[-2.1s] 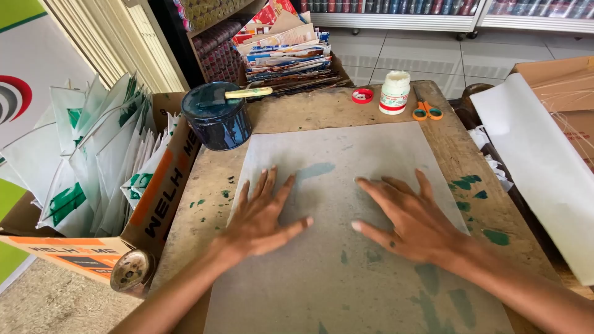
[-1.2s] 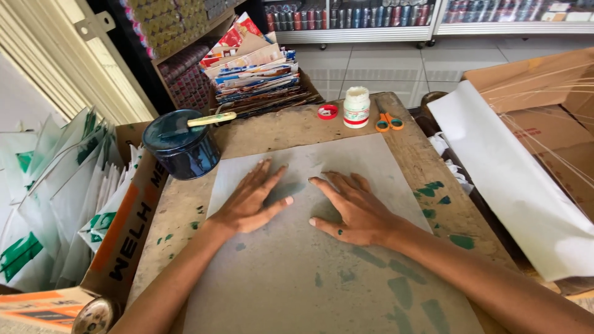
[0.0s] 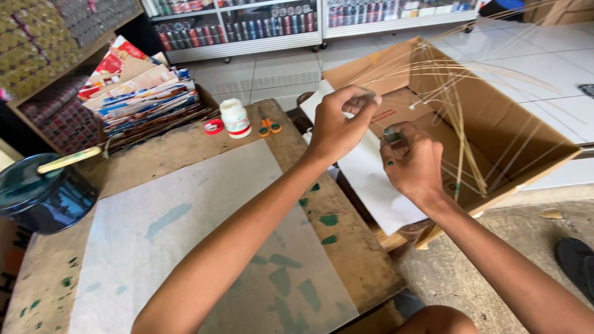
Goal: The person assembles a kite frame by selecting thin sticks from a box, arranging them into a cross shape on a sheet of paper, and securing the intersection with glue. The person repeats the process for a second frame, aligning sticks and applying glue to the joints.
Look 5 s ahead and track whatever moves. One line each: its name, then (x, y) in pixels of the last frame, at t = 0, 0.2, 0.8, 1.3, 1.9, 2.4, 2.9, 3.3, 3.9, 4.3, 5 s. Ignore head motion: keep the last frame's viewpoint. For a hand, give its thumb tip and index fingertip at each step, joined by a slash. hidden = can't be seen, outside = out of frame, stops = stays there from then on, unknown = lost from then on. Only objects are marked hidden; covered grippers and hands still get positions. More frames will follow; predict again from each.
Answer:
bamboo and string kite frame: (445, 107) (448, 101) (457, 119) (454, 113) (460, 110) (462, 118) (460, 121) (457, 125) (457, 126) (458, 124) (465, 119)
bunch of bamboo kite frames: (413, 79) (415, 78) (431, 97) (440, 93) (443, 88) (443, 91) (446, 94) (447, 101) (449, 102) (447, 100) (469, 73)
left hand: (379, 98)/(376, 97) (410, 76)/(401, 79) (446, 115)/(436, 108) (442, 125)/(439, 118) (448, 122)/(449, 112) (449, 118)/(450, 109) (450, 119)/(452, 111) (452, 127)/(453, 119) (451, 130)/(451, 122) (451, 129)/(451, 121) (467, 120)/(466, 106)
right hand: (386, 145)/(387, 135) (432, 142)/(435, 131) (450, 134)/(455, 127) (452, 116)/(466, 106) (456, 113)/(472, 101) (463, 115)/(478, 103) (460, 124)/(473, 117) (460, 168)/(465, 150) (442, 177)/(449, 148) (450, 158)/(443, 139) (463, 128)/(451, 121)

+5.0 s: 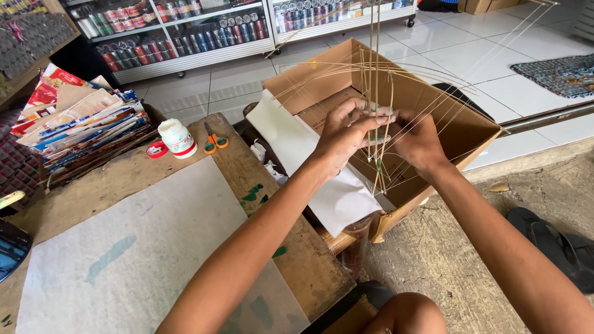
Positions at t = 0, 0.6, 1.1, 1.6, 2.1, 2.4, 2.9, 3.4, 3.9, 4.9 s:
bamboo and string kite frame: (387, 119) (394, 104) (413, 92) (413, 88) (414, 58) (439, 50) (459, 26) (410, 38) (349, 59) (47, 218)
bunch of bamboo kite frames: (373, 79) (366, 90) (348, 64) (323, 55) (330, 57) (323, 58) (346, 76) (363, 99) (346, 102) (346, 102)
left hand: (385, 121)/(383, 108) (370, 125)/(369, 113) (356, 99)/(356, 83) (340, 84)/(336, 71) (350, 77)/(342, 68) (346, 74)/(336, 65) (368, 94)/(362, 88) (377, 127)/(364, 120) (345, 96)/(352, 100) outside
right hand: (389, 127)/(378, 121) (391, 108)/(393, 100) (409, 105)/(412, 93) (406, 92)/(409, 84) (396, 72)/(425, 56) (424, 67)/(443, 49) (452, 32)/(479, 1) (404, 67)/(416, 41) (350, 100)/(361, 74) (56, 266)/(56, 245)

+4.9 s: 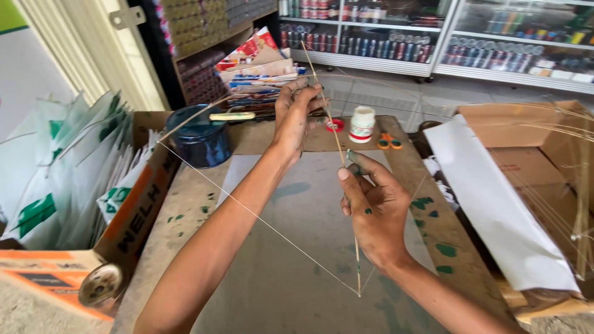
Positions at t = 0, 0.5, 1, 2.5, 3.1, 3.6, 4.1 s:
bamboo and string kite frame: (336, 139) (309, 171) (312, 175) (309, 182) stops
left hand: (319, 87)/(311, 81) (302, 128)/(303, 118) (314, 141)/(314, 126) (311, 145)/(311, 133) (309, 146)/(310, 133) (308, 146)/(309, 130) (306, 147)/(306, 130)
right hand: (347, 177)/(349, 162) (310, 205)/(310, 193) (307, 226)/(310, 199) (312, 226)/(312, 206) (314, 220)/(313, 203) (315, 216)/(314, 201) (386, 157)/(388, 138)

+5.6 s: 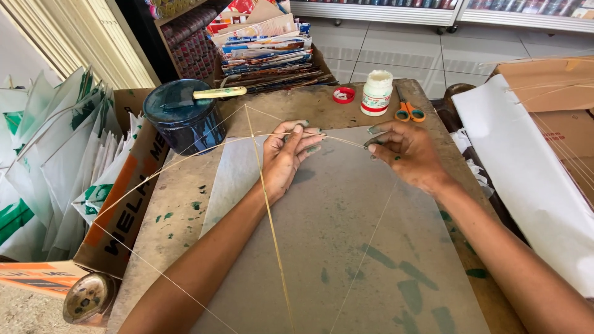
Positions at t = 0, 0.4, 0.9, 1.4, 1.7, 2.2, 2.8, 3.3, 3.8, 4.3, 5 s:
right hand: (369, 149)/(370, 129) (371, 148)/(367, 133) (374, 145)/(366, 134) (374, 167)/(370, 132) (376, 156)/(367, 137) (372, 157)/(364, 140) (377, 153)/(365, 139) (372, 153)/(370, 130) (369, 145)/(376, 127) (368, 144)/(374, 126) (373, 138)/(369, 130)

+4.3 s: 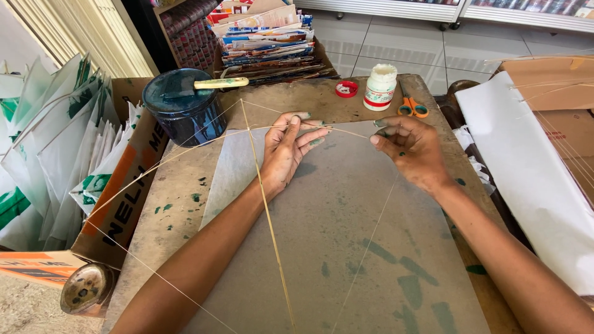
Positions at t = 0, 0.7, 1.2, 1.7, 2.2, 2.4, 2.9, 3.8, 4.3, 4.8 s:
bamboo and string kite frame: (264, 193) (265, 194) (270, 190) (273, 184) (274, 187) stops
left hand: (295, 118)/(307, 114) (295, 118)/(307, 115) (292, 117)/(298, 122) (289, 115)/(293, 119) (291, 115)/(295, 117) (290, 114)/(295, 116) (294, 119)/(298, 119) stops
right hand: (372, 139)/(379, 121) (378, 133)/(374, 124) (381, 134)/(382, 119) (384, 135)/(384, 118) (387, 130)/(385, 118) (389, 128)/(388, 117) (389, 129)/(390, 116) (389, 131)/(387, 119) (390, 130)/(391, 117) (390, 129)/(399, 109)

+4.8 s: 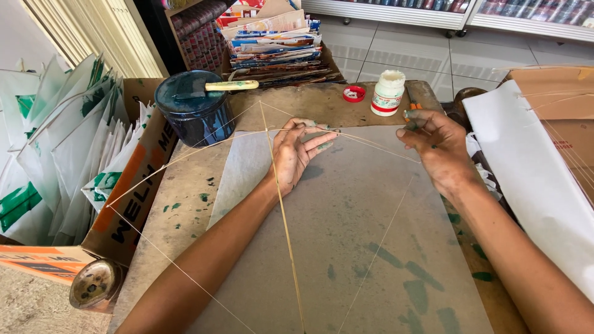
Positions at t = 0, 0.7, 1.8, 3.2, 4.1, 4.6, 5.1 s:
bamboo and string kite frame: (279, 192) (278, 193) (300, 185) (307, 180) stops
left hand: (302, 126)/(309, 124) (300, 124)/(309, 124) (306, 139)/(307, 120) (302, 123)/(305, 111) (296, 120)/(306, 115) (297, 122)/(311, 116) (298, 122)/(302, 124)
right hand: (398, 134)/(407, 115) (397, 136)/(396, 123) (402, 137)/(407, 122) (322, 213)/(315, 191) (313, 224)/(303, 198) stops

